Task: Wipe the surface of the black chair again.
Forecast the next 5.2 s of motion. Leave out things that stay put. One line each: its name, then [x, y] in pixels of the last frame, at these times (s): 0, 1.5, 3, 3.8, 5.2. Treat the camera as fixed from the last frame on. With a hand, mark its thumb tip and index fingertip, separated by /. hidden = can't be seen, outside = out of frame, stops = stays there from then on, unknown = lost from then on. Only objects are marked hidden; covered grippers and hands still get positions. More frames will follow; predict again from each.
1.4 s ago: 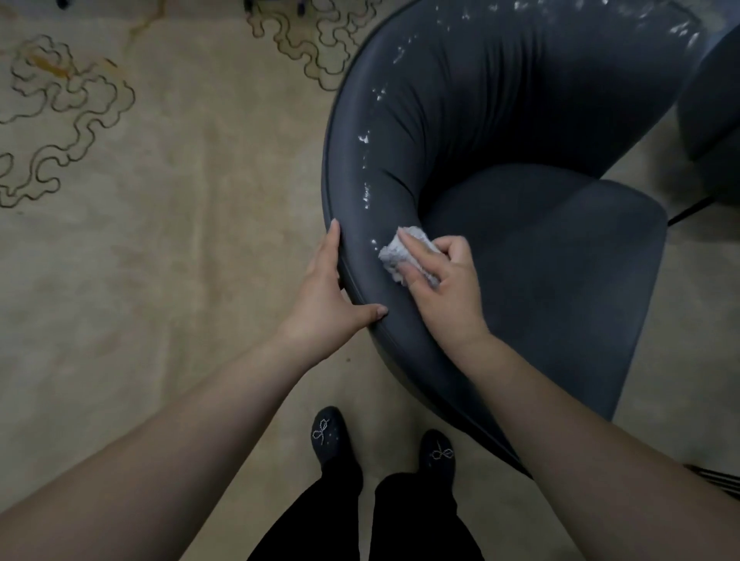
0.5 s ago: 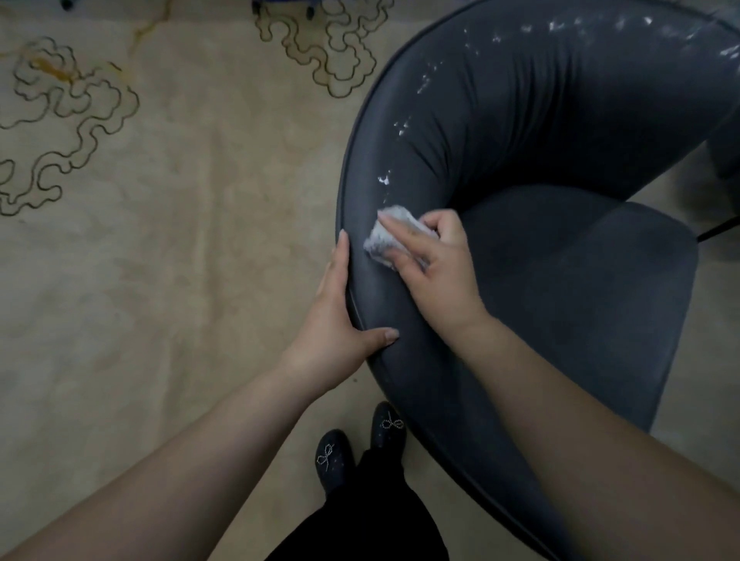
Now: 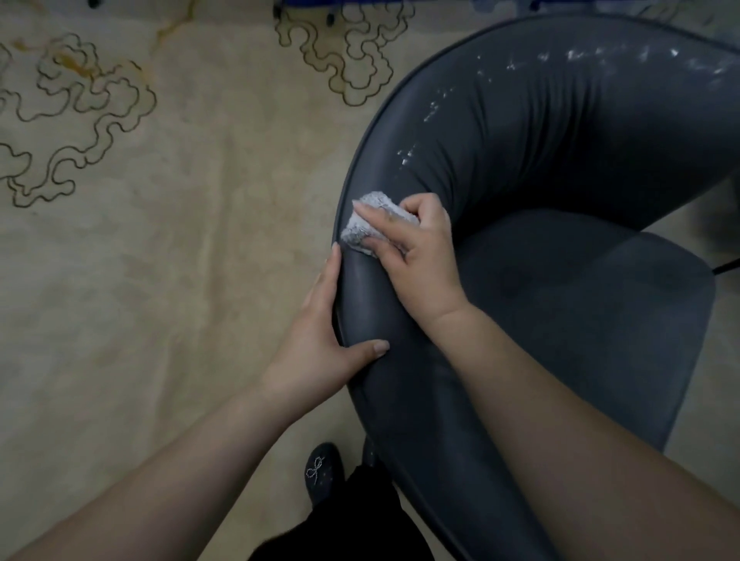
light gray rag: [375, 223] [416, 154] [462, 67] [518, 46] [584, 43]
left hand: [387, 343]/[335, 242] [379, 241]/[368, 130] [410, 126]/[440, 45] [461, 90]/[485, 25] [509, 63]/[540, 9]
right hand: [371, 238]/[363, 203] [407, 163]/[410, 130] [454, 78]/[466, 37] [509, 62]/[521, 26] [570, 53]/[603, 19]

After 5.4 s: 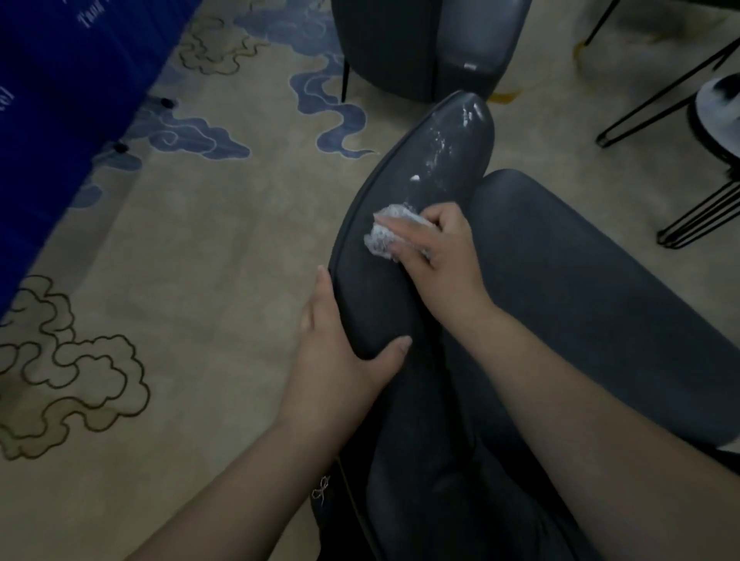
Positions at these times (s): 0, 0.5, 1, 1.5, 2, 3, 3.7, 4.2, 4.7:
light gray rag: [397, 231] [410, 208] [411, 166] [426, 151] [415, 190] [434, 129] [437, 122] [453, 99] [472, 91]
left hand: [411, 342]/[321, 260] [423, 270]/[340, 205] [419, 259]/[340, 208] [420, 261]/[339, 207] [427, 252]/[366, 184] stops
right hand: [395, 242]/[385, 206] [406, 222]/[400, 183] [408, 178]/[401, 145] [421, 166]/[418, 133] [408, 206]/[406, 165] [429, 139]/[428, 106] [428, 133]/[429, 100] [450, 102]/[454, 76] [470, 91]/[477, 75]

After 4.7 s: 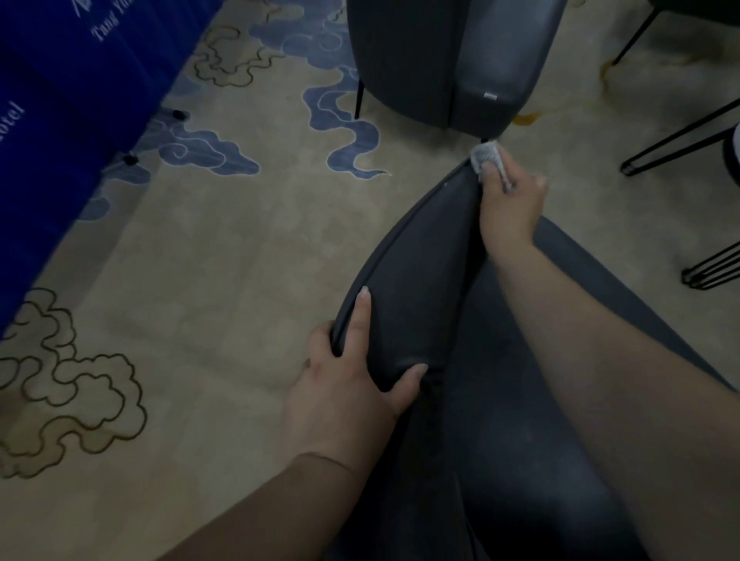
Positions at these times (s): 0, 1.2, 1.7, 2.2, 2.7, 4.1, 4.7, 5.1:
light gray rag: [489, 163] [462, 169] [460, 172] [471, 178] [467, 218] [522, 177] [507, 170] [490, 254]
left hand: [427, 374]/[361, 287] [425, 375]/[358, 288] [425, 376]/[360, 290] [426, 374]/[361, 288] [423, 369]/[358, 289] [465, 267]/[463, 186] [464, 265]/[463, 182] [460, 263]/[456, 186]
right hand: [488, 164]/[496, 145] [457, 170]/[454, 146] [457, 172]/[456, 150] [467, 181]/[473, 154] [461, 226]/[468, 196] [524, 175]/[520, 165] [515, 167]/[497, 181] [486, 263]/[485, 252]

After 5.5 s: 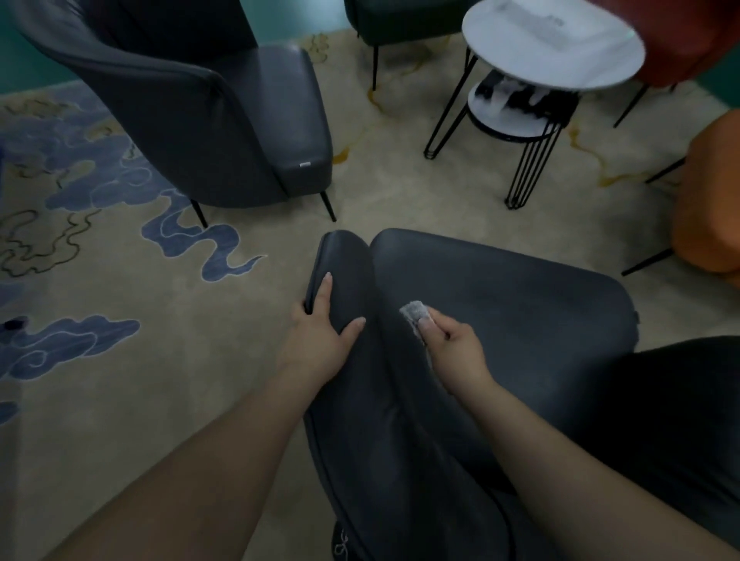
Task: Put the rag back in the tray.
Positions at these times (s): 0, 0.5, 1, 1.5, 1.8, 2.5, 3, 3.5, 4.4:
light gray rag: [417, 319] [423, 329] [243, 290] [247, 184] [292, 133] [358, 34] outside outside outside
left hand: [360, 316]/[323, 272] [300, 404]/[273, 354] [120, 369]/[122, 312] [136, 224]/[148, 188] [187, 155]/[196, 133] [298, 28]/[312, 18] outside outside outside
right hand: [423, 322]/[413, 310] [428, 335]/[421, 310] [232, 296]/[249, 267] [237, 187]/[253, 172] [285, 129]/[302, 121] [355, 19]/[379, 18] outside outside outside

